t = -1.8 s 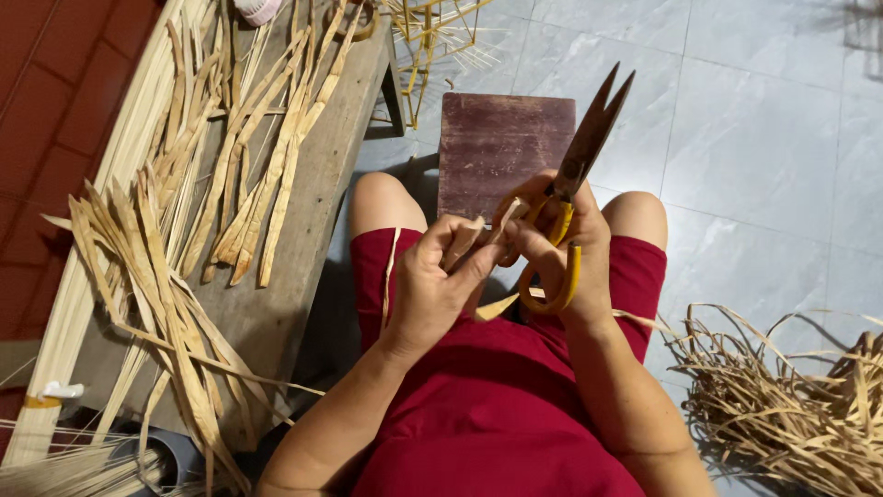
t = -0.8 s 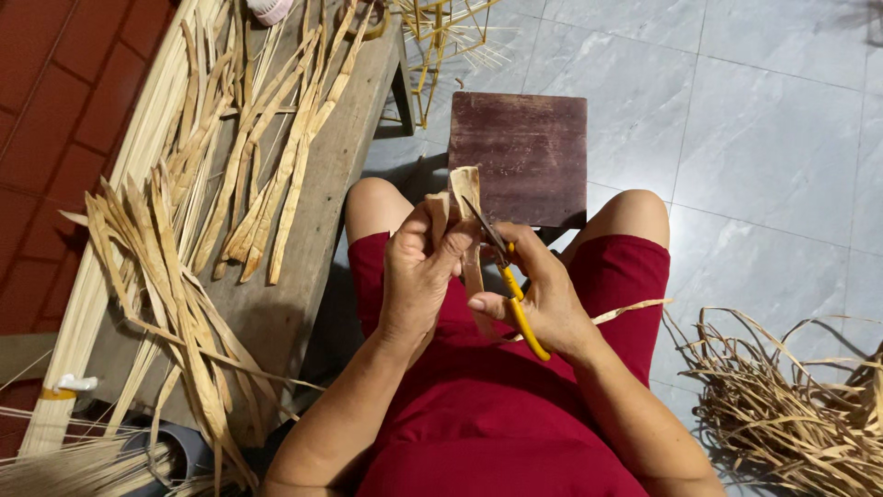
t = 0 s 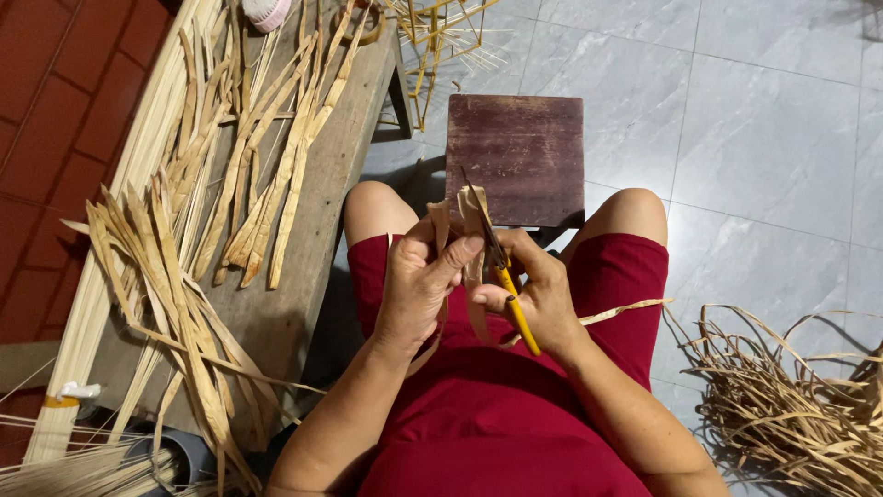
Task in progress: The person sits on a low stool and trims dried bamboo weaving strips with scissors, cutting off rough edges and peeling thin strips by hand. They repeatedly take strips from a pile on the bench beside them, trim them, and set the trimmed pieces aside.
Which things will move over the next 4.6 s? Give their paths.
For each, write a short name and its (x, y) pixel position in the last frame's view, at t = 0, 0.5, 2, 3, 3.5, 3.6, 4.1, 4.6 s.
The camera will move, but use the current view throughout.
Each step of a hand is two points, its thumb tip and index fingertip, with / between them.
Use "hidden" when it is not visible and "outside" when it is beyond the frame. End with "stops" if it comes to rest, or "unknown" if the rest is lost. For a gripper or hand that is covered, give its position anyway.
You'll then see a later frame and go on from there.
yellow-handled scissors: (499, 258) (514, 239) (502, 258) (581, 201) (554, 210) (544, 208) (530, 226) (533, 226)
dried bamboo strip: (486, 335) (488, 341) (506, 353) (16, 410) (206, 267) (223, 268) stops
dried bamboo strip: (436, 324) (433, 336) (423, 342) outside outside outside (168, 202) (475, 259)
left hand: (472, 241)/(474, 226) (473, 244)/(486, 236) (473, 243)/(470, 244) outside outside outside (231, 176)/(216, 164) (487, 181)/(488, 178)
right hand: (473, 295)/(485, 251) (487, 281)/(483, 236) (491, 283)/(482, 257) (579, 206)/(560, 201) (539, 223)/(533, 203) (529, 225)/(529, 196) (520, 241)/(528, 208) (512, 252)/(520, 204)

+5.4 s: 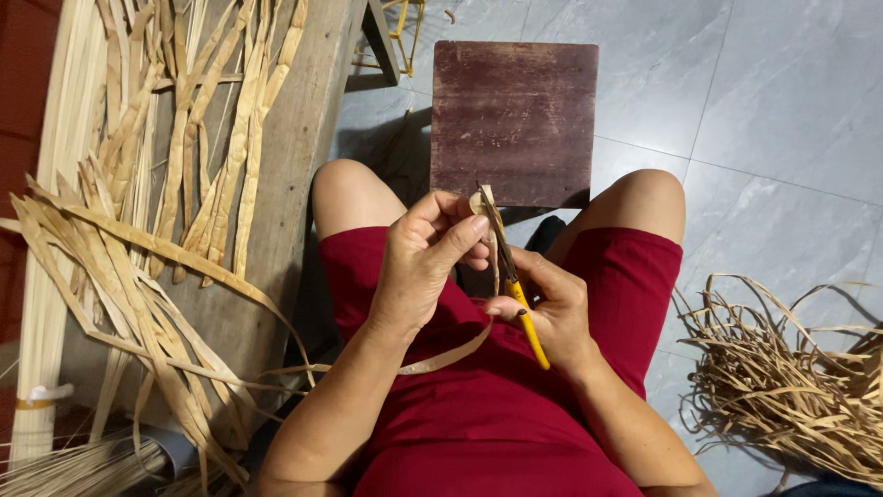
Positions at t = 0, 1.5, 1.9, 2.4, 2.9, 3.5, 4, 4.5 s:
yellow-handled scissors: (510, 276) (533, 263) (524, 265) (524, 268) (516, 275) (519, 283) (524, 281) (545, 261)
dried bamboo strip: (476, 341) (503, 370) (493, 363) (472, 356) stops
left hand: (477, 220)/(477, 214) (505, 256)/(512, 239) (514, 254)/(508, 245) (481, 225)/(475, 228) (498, 248)/(490, 230) (496, 247)/(489, 235) (503, 257)/(498, 248) (508, 262)/(504, 250)
right hand: (484, 308)/(497, 247) (502, 306)/(504, 251) (490, 297)/(499, 250) (494, 310)/(504, 238) (495, 304)/(496, 252) (497, 317)/(497, 262) (503, 311)/(503, 268) (512, 287)/(523, 255)

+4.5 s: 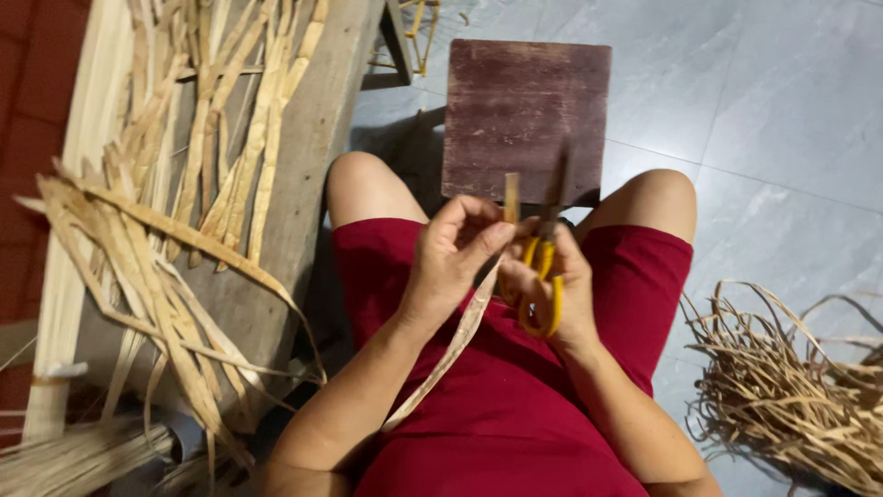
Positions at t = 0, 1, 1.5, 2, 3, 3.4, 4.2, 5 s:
yellow-handled scissors: (545, 237) (566, 209) (561, 215) (558, 221) (545, 235) (612, 356) (558, 337) (544, 348)
dried bamboo strip: (465, 329) (177, 302) hidden hidden hidden hidden hidden hidden
dried bamboo strip: hidden hidden hidden (49, 233) (184, 264) (504, 349) (492, 331) (492, 341)
left hand: (508, 234)/(503, 223) (118, 221)/(82, 216) (173, 238)/(100, 231) (106, 249)/(47, 221) (204, 305)/(172, 305) (486, 354)/(473, 337) stops
right hand: (511, 262)/(523, 231) (548, 218)/(555, 201) (543, 227)/(548, 208) (539, 231)/(544, 212) (518, 251)/(530, 228) (528, 361)/(577, 320) (505, 340)/(530, 316) (500, 342)/(526, 327)

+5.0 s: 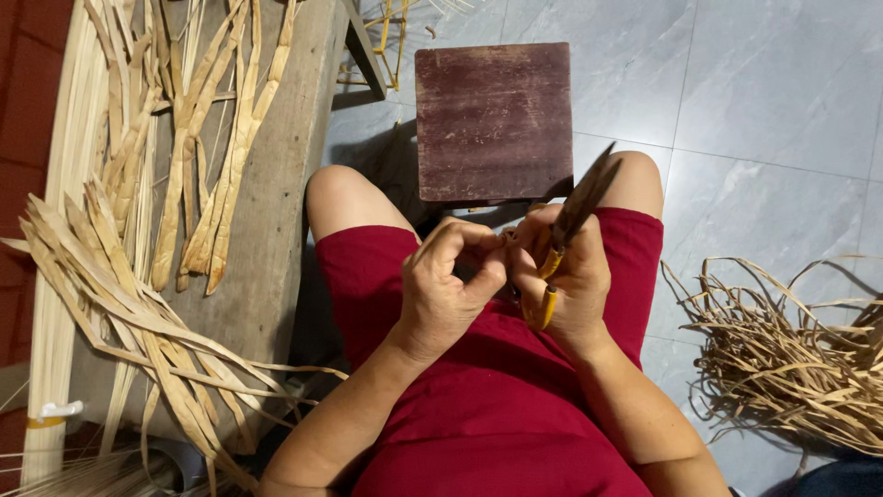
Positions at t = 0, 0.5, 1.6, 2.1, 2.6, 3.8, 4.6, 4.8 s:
yellow-handled scissors: (559, 243) (570, 229) (729, 186) (854, 230) hidden (571, 186) (498, 262) (498, 260)
dried bamboo strip: (506, 242) (518, 250) (371, 219) (309, 281) (260, 330) (446, 311) stops
split dried bamboo strip: hidden hidden (579, 192) (657, 240) hidden (482, 268) (475, 260) (475, 260)
left hand: (500, 251)/(489, 242) (510, 263)/(494, 250) (203, 231)/(238, 222) unknown
right hand: (514, 249)/(539, 220) (523, 251)/(542, 217) (689, 175)/(706, 167) (881, 184)/outside unknown

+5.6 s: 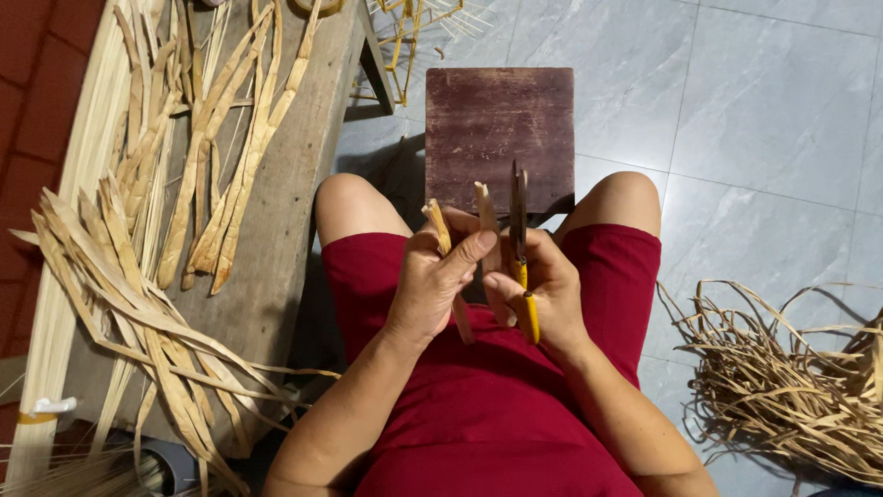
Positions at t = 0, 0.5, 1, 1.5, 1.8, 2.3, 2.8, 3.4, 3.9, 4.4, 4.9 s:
yellow-handled scissors: (520, 255) (526, 240) (513, 268) (506, 270) (508, 268) (495, 274) (537, 235) (526, 231) (509, 286) (553, 265) (538, 260)
dried bamboo strip: (459, 311) (455, 312) (442, 316) (441, 319) (441, 319) (393, 293) outside outside (408, 245) (464, 384) (440, 364)
split dried bamboo strip: (494, 269) (502, 284) (494, 271) (490, 268) (495, 269) (441, 238) outside (149, 333) hidden hidden hidden
left hand: (487, 237)/(485, 236) (481, 238)/(491, 237) (483, 237)/(476, 233) (479, 240)/(472, 239) (484, 249)/(480, 249) (364, 199)/(372, 205) outside outside (403, 263)/(393, 249) (482, 285)/(475, 272) (478, 310)/(472, 312)
right hand: (492, 280)/(499, 244) (507, 280)/(496, 241) (490, 293)/(489, 248) (484, 293)/(488, 262) (490, 293)/(492, 263) (482, 299)/(478, 268) (515, 262)/(517, 227) (509, 253)/(514, 222) (481, 336)/(493, 255) (501, 298)/(523, 243) (492, 293)/(518, 243)

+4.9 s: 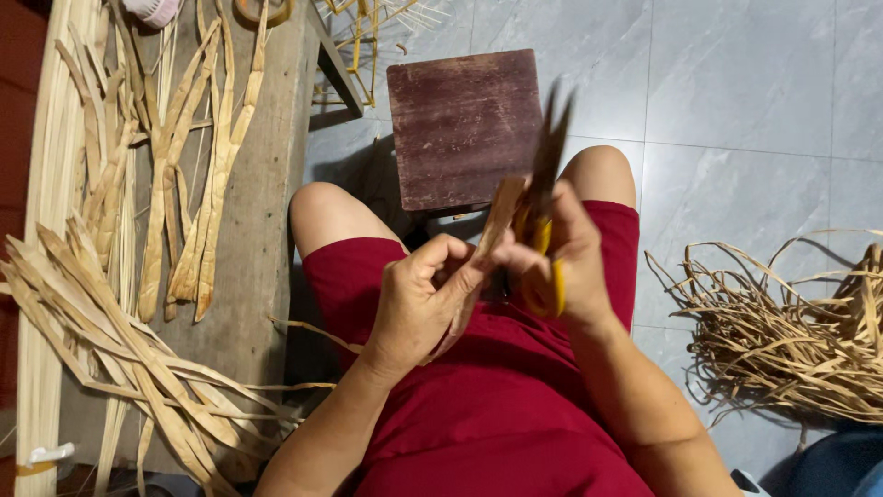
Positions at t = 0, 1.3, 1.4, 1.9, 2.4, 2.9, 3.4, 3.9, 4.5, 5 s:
yellow-handled scissors: (539, 207) (463, 198) (468, 206) (481, 237) (467, 263) (449, 278) (455, 272) (413, 256) (408, 249) (431, 248)
dried bamboo strip: (458, 320) (407, 322) (410, 324) (424, 339) (427, 337) (402, 348) (400, 351) (390, 377) (367, 360) (357, 384)
left hand: (488, 265)/(482, 269) (386, 218)/(390, 223) (390, 221)/(392, 226) (411, 243)/(411, 225) (431, 236)/(428, 232) (404, 236)/(405, 236) (410, 247)/(412, 247) (364, 276)/(392, 260) (338, 266)/(338, 252) (342, 281)/(341, 267)
right hand: (499, 245)/(518, 193) (454, 256)/(476, 179) (453, 263)/(481, 188) (465, 282)/(492, 211) (455, 311)/(470, 236) (430, 322)/(444, 249) (432, 308)/(436, 247) (394, 327)/(383, 274) (381, 292)/(393, 228) (396, 280)/(424, 224)

